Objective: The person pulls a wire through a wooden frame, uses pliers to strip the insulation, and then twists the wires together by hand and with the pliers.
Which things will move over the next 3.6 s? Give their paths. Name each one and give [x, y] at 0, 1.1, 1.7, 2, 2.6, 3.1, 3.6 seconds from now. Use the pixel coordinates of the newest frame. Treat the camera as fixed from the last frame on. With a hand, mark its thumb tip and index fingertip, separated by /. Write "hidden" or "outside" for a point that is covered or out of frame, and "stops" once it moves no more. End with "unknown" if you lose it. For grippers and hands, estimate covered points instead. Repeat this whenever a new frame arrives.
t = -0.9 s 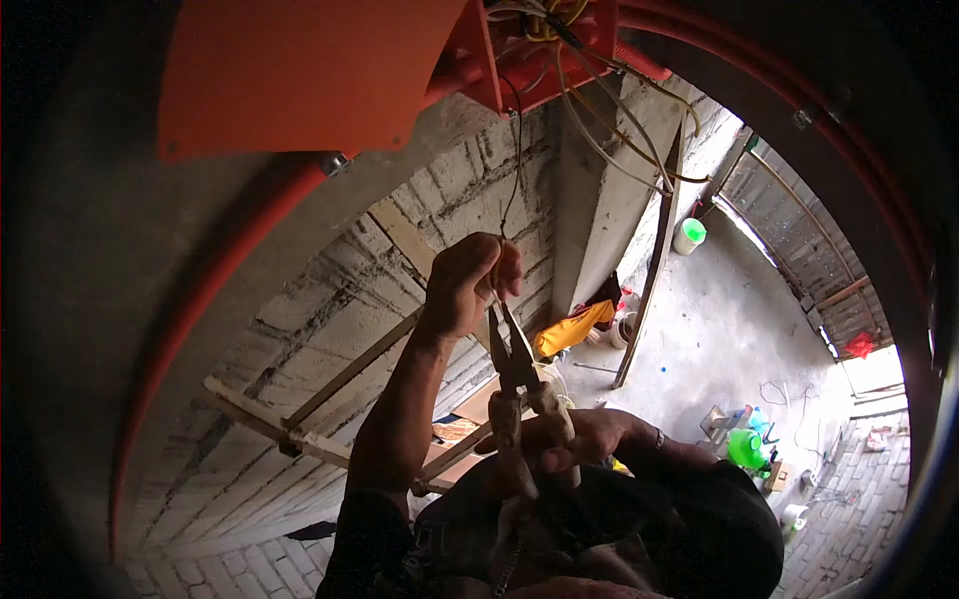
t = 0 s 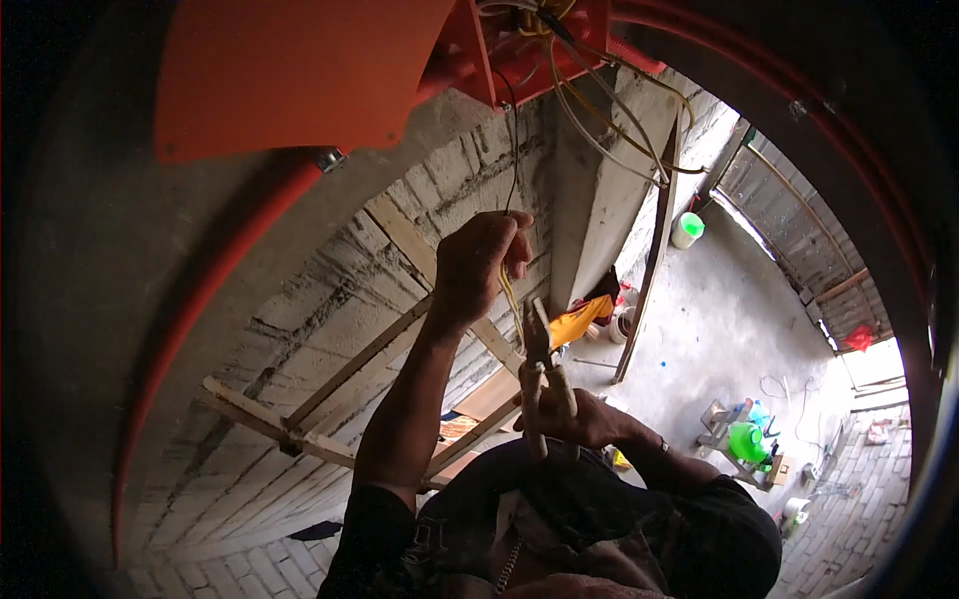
pliers with pale handles: [541, 367] [560, 292] [561, 263] [557, 259] [553, 260] [560, 264] [567, 352]
yellow and white wires: [508, 291] [508, 309] [497, 309] [495, 309] [504, 312] stops
left hand: [504, 221]/[523, 229] [490, 241]/[513, 248] [492, 238]/[512, 250] [495, 241]/[510, 252] [488, 240]/[507, 254] [491, 237]/[509, 248] [513, 237]/[511, 231]
right hand: [538, 424]/[523, 406] [568, 350]/[570, 322] [586, 312]/[574, 261] [581, 304]/[572, 256] [576, 310]/[584, 286] [569, 312]/[575, 288] [554, 380]/[554, 388]

